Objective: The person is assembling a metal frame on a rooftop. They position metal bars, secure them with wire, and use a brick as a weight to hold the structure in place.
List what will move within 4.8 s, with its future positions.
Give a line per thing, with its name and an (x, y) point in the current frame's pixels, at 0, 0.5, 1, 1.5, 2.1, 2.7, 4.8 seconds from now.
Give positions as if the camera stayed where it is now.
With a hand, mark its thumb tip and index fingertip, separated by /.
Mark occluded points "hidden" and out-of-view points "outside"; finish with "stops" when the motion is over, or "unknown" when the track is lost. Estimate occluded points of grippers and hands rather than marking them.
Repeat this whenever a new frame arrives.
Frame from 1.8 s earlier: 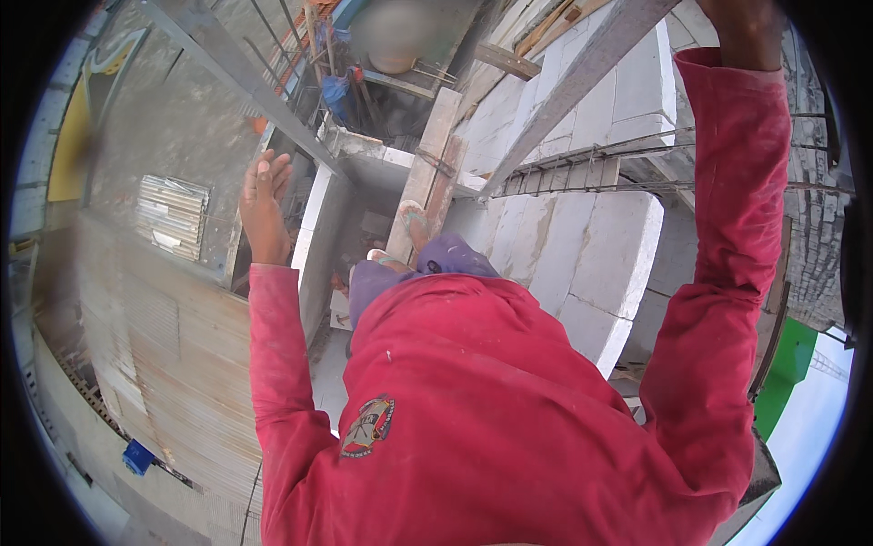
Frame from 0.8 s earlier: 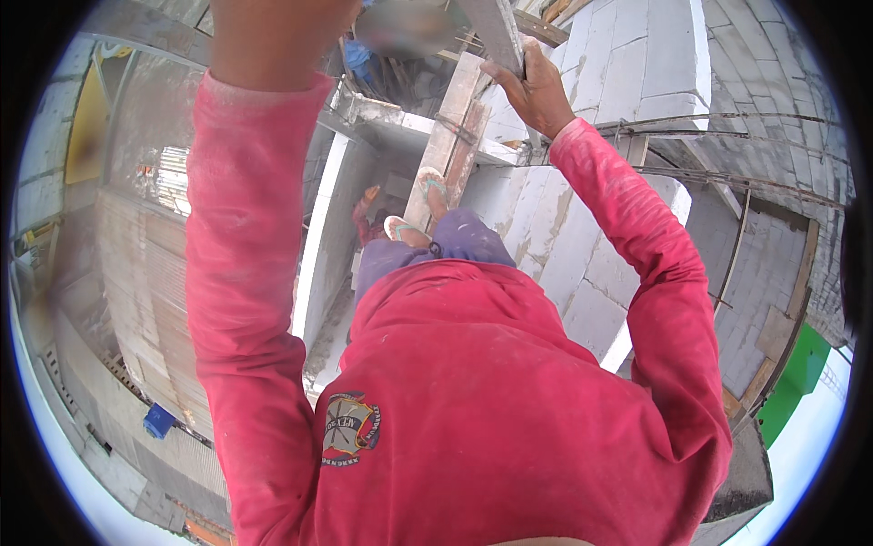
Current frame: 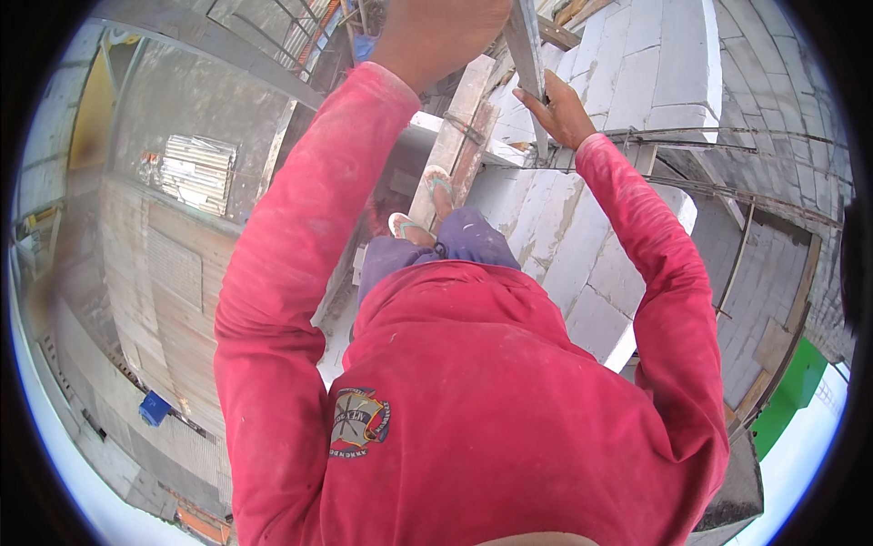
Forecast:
mortar-stained silver metal bar: (527, 55) (502, 40) (511, 19) (487, 11) outside outside (425, 38)
smooth grey metal bar: (205, 41) (205, 41) (205, 41) (205, 41) (209, 85) (147, 10) hidden
left hand: outside outside (188, 6)/(201, 2) (147, 68)/(138, 63) (191, 22)/(151, 24) outside unknown
right hand: (520, 91)/(528, 79) (501, 80)/(510, 67) (509, 67)/(519, 56) (491, 61)/(502, 52) (457, 68)/(465, 47) (422, 52)/(432, 37) (395, 47)/(405, 26)

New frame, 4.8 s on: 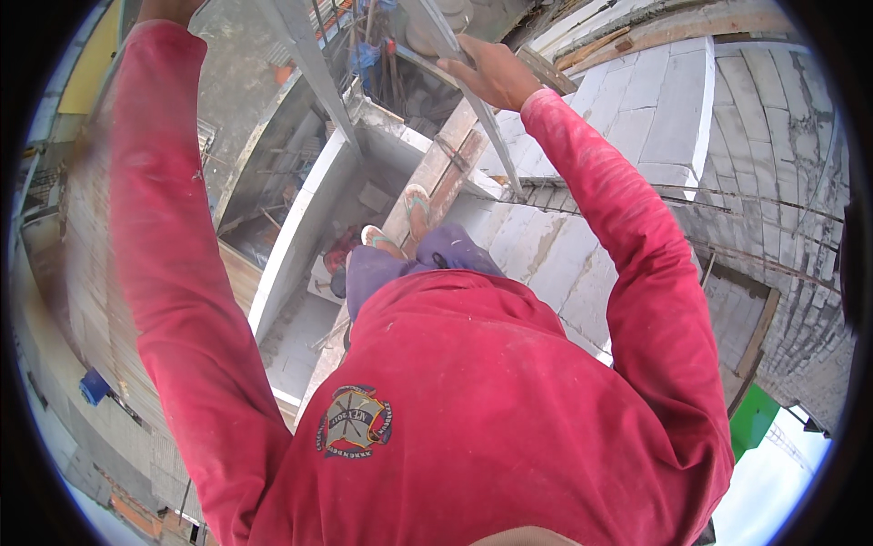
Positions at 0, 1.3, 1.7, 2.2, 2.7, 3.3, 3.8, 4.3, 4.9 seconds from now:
mortar-stained silver metal bar: (457, 61) outside outside (314, 4) (335, 62) (308, 54) stops
smooth grey metal bar: hidden outside outside outside (252, 48) (160, 121) stops
right hand: (442, 63)/(452, 46) (396, 17)/outside (371, 16)/(376, 0) (352, 29)/(357, 9) (422, 126)/(435, 102) (472, 237)/(478, 230) (457, 285)/(457, 289) (469, 207)/(471, 204) (450, 167)/(451, 156)

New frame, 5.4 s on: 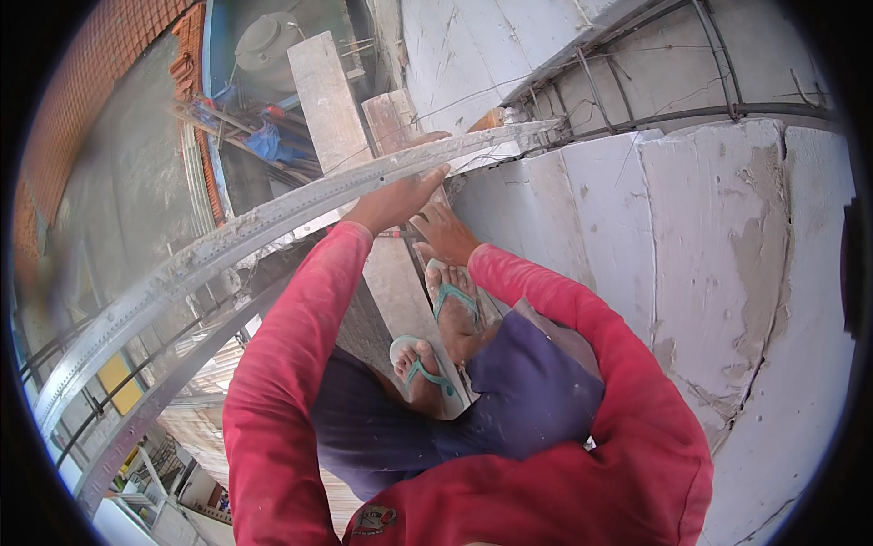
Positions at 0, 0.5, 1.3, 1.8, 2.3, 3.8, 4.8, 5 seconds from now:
mortar-stained silver metal bar: (259, 228) (336, 201) (371, 182) (374, 195) (374, 195) (389, 194) (356, 212) (303, 239)
thin tie wire: hidden hidden (519, 165) (524, 156) (530, 177) (540, 171) (522, 173) (519, 164)
left hand: (451, 172)/(435, 144) (524, 156)/(520, 130) (483, 157)/(491, 134) (499, 124)/(506, 112) (520, 110)/(522, 108) (549, 127)/(545, 131) (435, 126)/(433, 120) (229, 258)/(239, 230)
right hand: (423, 229)/(415, 208) (499, 132)/(497, 130) (532, 149)/(524, 143) (544, 156)/(533, 148) (535, 159)/(521, 153) (538, 166)/(525, 162) (535, 164)/(544, 150) (533, 155)/(555, 134)

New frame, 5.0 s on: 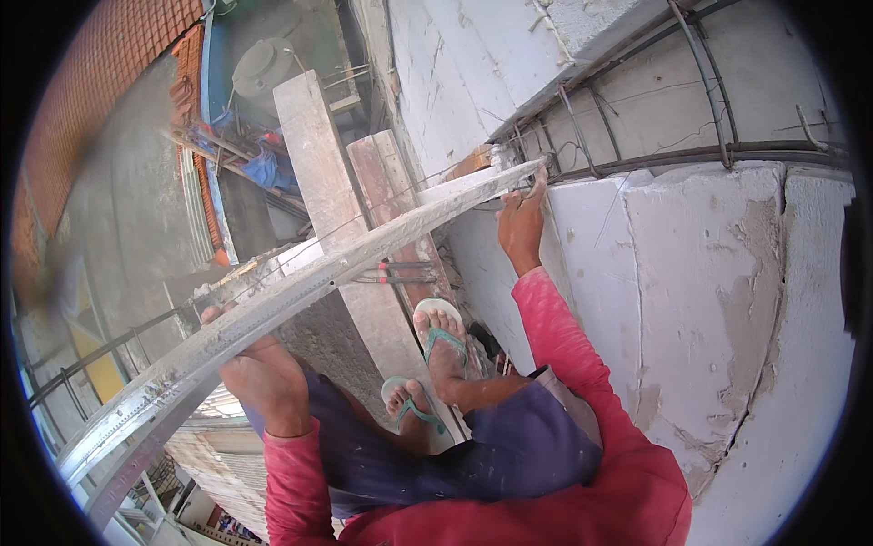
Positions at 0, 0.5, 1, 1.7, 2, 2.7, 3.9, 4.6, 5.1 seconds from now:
mortar-stained silver metal bar: (286, 298) (269, 290) (272, 237) (264, 215) (248, 237) hidden hidden (272, 317) (283, 317)
thin tie wire: (505, 205) (527, 187) (525, 185) (521, 185) (525, 185) hidden hidden (533, 204) (523, 214)
left hand: (217, 319)/(225, 290) (102, 494)/(79, 378) unknown
right hand: (518, 194)/(541, 171) (517, 192)/(542, 169) (514, 185)/(541, 159) (518, 181)/(537, 154) (518, 183)/(539, 157) (531, 177)/(542, 148) (526, 177)/(538, 151) (536, 203)/(537, 205) (529, 200)/(523, 199)

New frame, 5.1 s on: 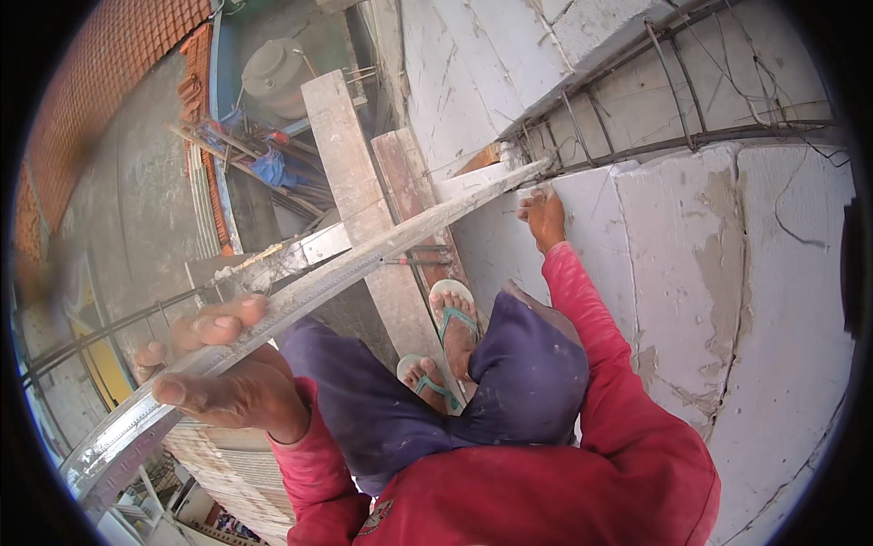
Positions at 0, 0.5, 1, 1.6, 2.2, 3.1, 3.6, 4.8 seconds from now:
mortar-stained silver metal bar: (311, 289) (323, 282) (325, 282) (328, 278) (322, 280) (324, 277) (320, 285) (319, 284)
thin tie wire: (529, 205) (516, 192) (517, 147) (531, 137) (533, 138) (532, 141) (532, 138) (534, 134)
left hand: (164, 401)/(160, 325) (163, 393)/(162, 324) (166, 401)/(168, 321) (153, 411)/(160, 309) (157, 418)/(168, 313) (164, 425)/(162, 323) (163, 435)/(154, 319) (168, 429)/(166, 325)
right hand: (535, 192)/(529, 192) (520, 185)/(512, 183) (500, 155)/(519, 137) (522, 135)/(528, 142) (515, 139)/(519, 145) (519, 142)/(527, 142) (515, 138)/(524, 139) (533, 130)/(533, 136)

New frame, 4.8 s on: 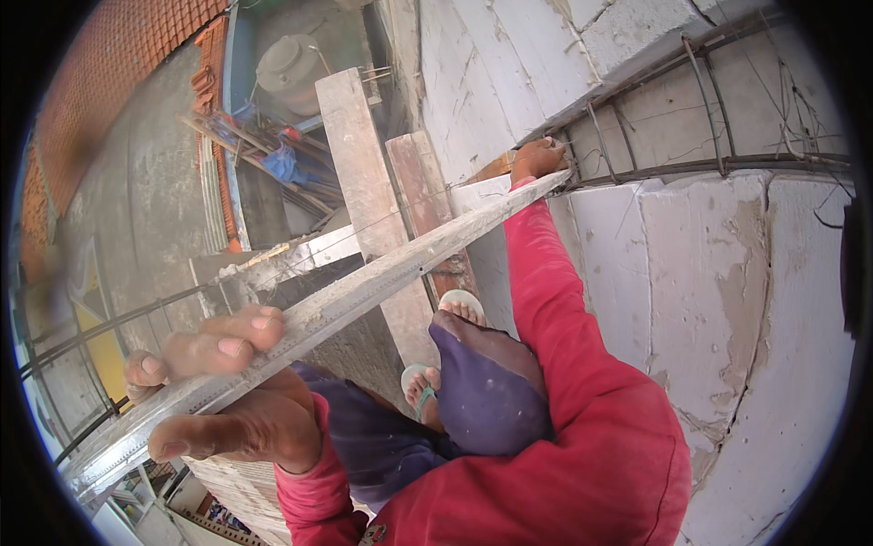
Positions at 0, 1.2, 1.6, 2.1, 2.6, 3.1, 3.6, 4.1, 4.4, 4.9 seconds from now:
mortar-stained silver metal bar: (327, 308) (340, 303) (336, 303) (338, 301) (326, 305) (343, 297) (306, 318) (299, 318) (287, 324) (245, 350)
thin tie wire: (554, 145) (547, 155) (542, 150) (531, 157) (525, 151) (542, 142) (544, 142) (542, 145) (544, 141) (549, 140)
left hand: (164, 459)/(159, 346) (166, 453)/(162, 344) (166, 454)/(167, 344) (170, 438)/(175, 342) (173, 443)/(174, 345) (173, 410)/(179, 337) (178, 400)/(179, 328) (180, 401)/(183, 339) (182, 404)/(184, 330) (175, 373)/(172, 328)
right hand: (553, 140)/(552, 147) (541, 155)/(538, 151) (537, 151)/(536, 148) (507, 161)/(508, 154) (501, 174)/(507, 148) (539, 150)/(538, 147) (537, 143)/(537, 145) (534, 148)/(539, 150) (542, 145)/(544, 146) (548, 149)/(552, 146)

